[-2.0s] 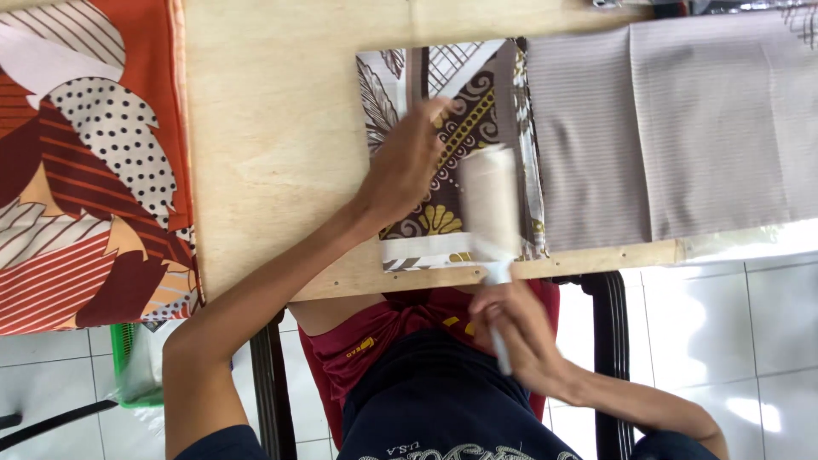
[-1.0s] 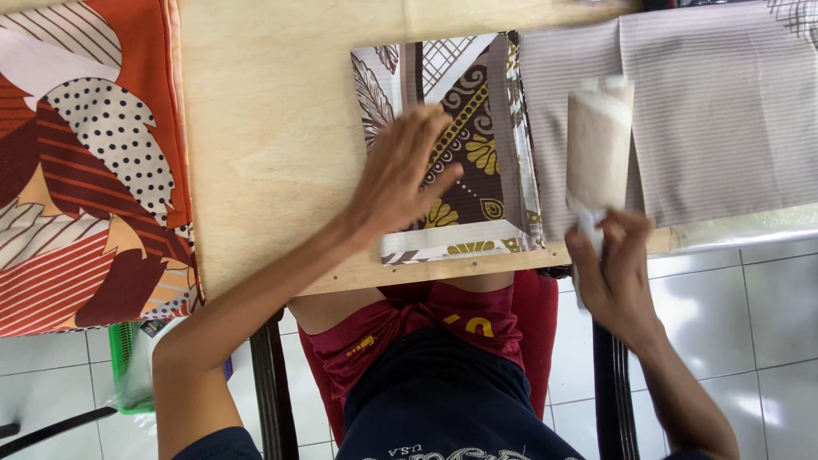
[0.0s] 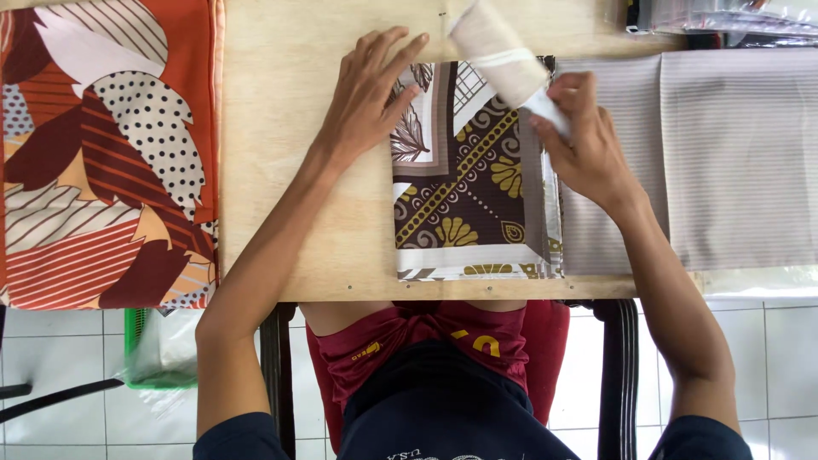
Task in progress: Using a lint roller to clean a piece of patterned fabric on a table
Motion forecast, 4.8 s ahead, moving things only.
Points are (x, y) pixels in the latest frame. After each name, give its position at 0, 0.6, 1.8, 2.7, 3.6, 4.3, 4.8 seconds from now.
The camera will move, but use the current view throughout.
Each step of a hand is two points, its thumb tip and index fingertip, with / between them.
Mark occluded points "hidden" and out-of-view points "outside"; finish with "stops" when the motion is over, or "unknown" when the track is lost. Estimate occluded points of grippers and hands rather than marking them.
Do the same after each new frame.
white lint roller: (511, 70) (433, 178) (444, 258) (445, 77) (439, 54) (472, 4) (494, 86)
left hand: (420, 88)/(422, 35) (433, 118)/(446, 79) (434, 75)/(442, 75) (499, 289)/(535, 249) (523, 304)/(562, 267) (479, 269)/(502, 224) (466, 134)/(456, 73)
right hand: (535, 117)/(555, 94) (472, 195)/(469, 174) (492, 247)/(476, 233) (481, 88)/(485, 74) (476, 67)/(478, 49) (512, 40)/(511, 26) (517, 125)/(525, 112)

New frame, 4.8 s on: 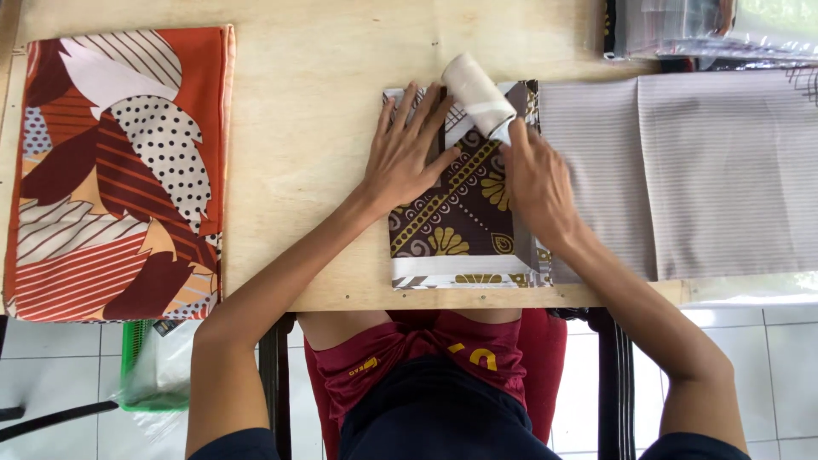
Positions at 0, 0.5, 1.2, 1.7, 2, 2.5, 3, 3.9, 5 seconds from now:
white lint roller: (486, 106) (561, 54) (371, 247) (341, 248) (304, 251) (375, 140) (458, 54) (458, 51) (465, 48)
brown and grey patterned fabric: (607, 179) (607, 179) (607, 179) (595, 177) (566, 177) (550, 177) stops
left hand: (460, 150)/(451, 95) (417, 101)/(392, 81) (412, 102)/(404, 73) (400, 92)/(392, 67) (366, 93)/(356, 73) (345, 111)/(343, 87) (455, 262)/(474, 234) (474, 250)/(487, 252) (471, 255)/(479, 259)
right hand: (509, 141)/(516, 130) (557, 101)/(586, 90) (413, 239)/(420, 236) (395, 236)/(400, 237) (361, 233)/(364, 237) (405, 161)/(396, 151) (470, 96)/(472, 84) (475, 100)/(482, 99) (473, 104)/(491, 111)

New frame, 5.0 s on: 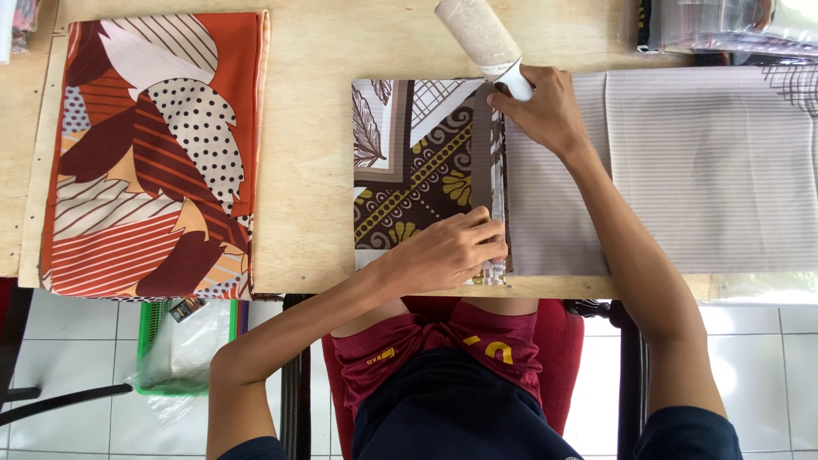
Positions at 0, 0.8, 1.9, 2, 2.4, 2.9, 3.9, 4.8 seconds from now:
white lint roller: (487, 42) (482, 43) (481, 43) (481, 42) (475, 49) (485, 60) (506, 50) (391, 111)
left hand: (484, 254)/(493, 258) (492, 244)/(497, 248) (498, 245)/(505, 249) (495, 241)/(511, 245) (460, 294)/(479, 265) (386, 285)/(383, 243) (378, 275)/(395, 268) (425, 318)/(444, 265)
right hand: (493, 100)/(511, 108) (493, 90)/(502, 98) (500, 90)/(498, 91) (501, 90)/(497, 90) (504, 96)/(499, 70) (509, 93)/(503, 87) (507, 82)/(516, 84) (428, 126)/(429, 115)

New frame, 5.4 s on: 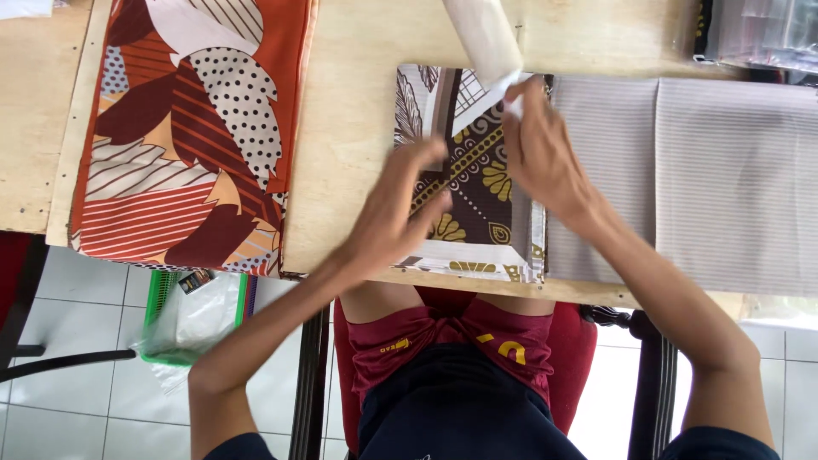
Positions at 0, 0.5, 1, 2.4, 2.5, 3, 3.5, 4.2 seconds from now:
white lint roller: (489, 49) (528, 94) (564, 134) (563, 222) (546, 217) (500, 217) (420, 241) (432, 203)
left hand: (450, 193)/(444, 147) (473, 144)/(452, 87) (520, 163)/(523, 157) (533, 130)/(541, 128) (538, 127)/(540, 128) (474, 119)/(478, 114) (473, 121)/(477, 104) (469, 124)/(482, 94)
right hand: (516, 116)/(508, 108) (542, 146)/(526, 139) (595, 174)/(610, 145) (569, 268)/(594, 250) (548, 269)/(571, 239) (536, 245)/(539, 224) (457, 254)/(460, 240) (473, 221)/(474, 205)

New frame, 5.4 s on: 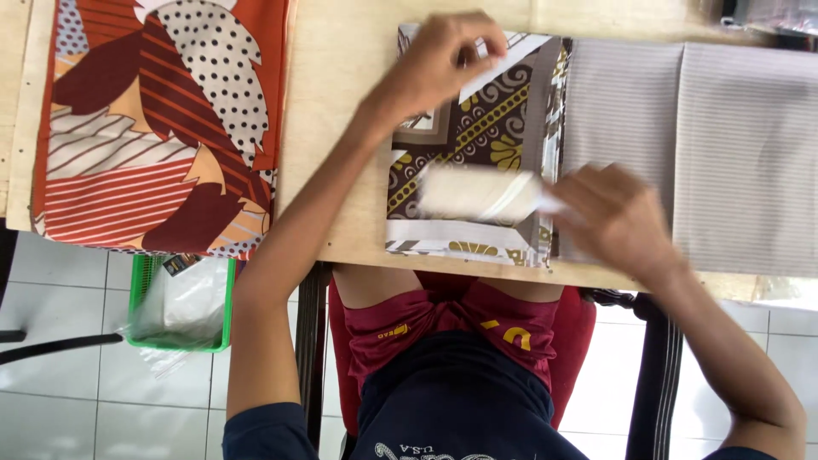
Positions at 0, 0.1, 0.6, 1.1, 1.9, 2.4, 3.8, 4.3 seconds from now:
white lint roller: (492, 195) (548, 140) (461, 88) (584, 20) (480, 131) (392, 84) (549, 113) (537, 232)
left hand: (496, 62)/(500, 64) (487, 98)/(503, 79) (502, 242)/(520, 189) (476, 132)/(442, 110) (407, 30)/outside (411, 36)/(405, 20) (456, 65)/(475, 26) (507, 98)/(524, 49)
right hand: (539, 203)/(540, 193) (588, 168)/(596, 146) (501, 119)/(505, 111) (593, 104)/(587, 91) (441, 239)/(456, 219) (382, 185)/(387, 172) (488, 209)/(496, 201) (535, 314)/(519, 300)

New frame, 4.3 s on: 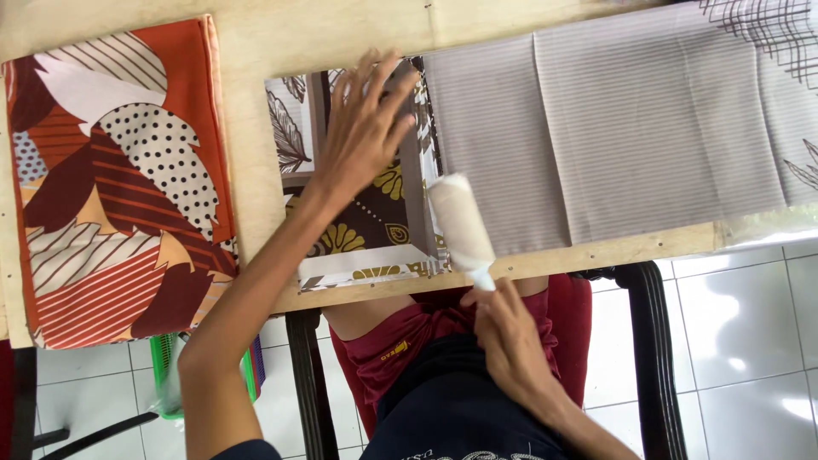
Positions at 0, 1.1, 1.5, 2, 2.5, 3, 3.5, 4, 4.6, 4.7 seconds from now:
white lint roller: (467, 235) (562, 216) (476, 237) (650, 210) (599, 212) (464, 135) (534, 107) (447, 94) (507, 87) (447, 109)
left hand: (415, 115)/(413, 69) (442, 163)/(446, 112) (444, 163)/(446, 112) (442, 163)/(445, 113) (436, 166)/(440, 116) (414, 140)/(411, 86) stops
right hand: (482, 314)/(464, 304) (562, 299)/(541, 289) (488, 307)/(477, 313) (616, 287)/(599, 280) (593, 297)/(571, 283) (482, 213)/(485, 191) (531, 174)/(521, 176) (466, 162)/(459, 164) (510, 152)/(500, 153) (462, 181)/(453, 180)

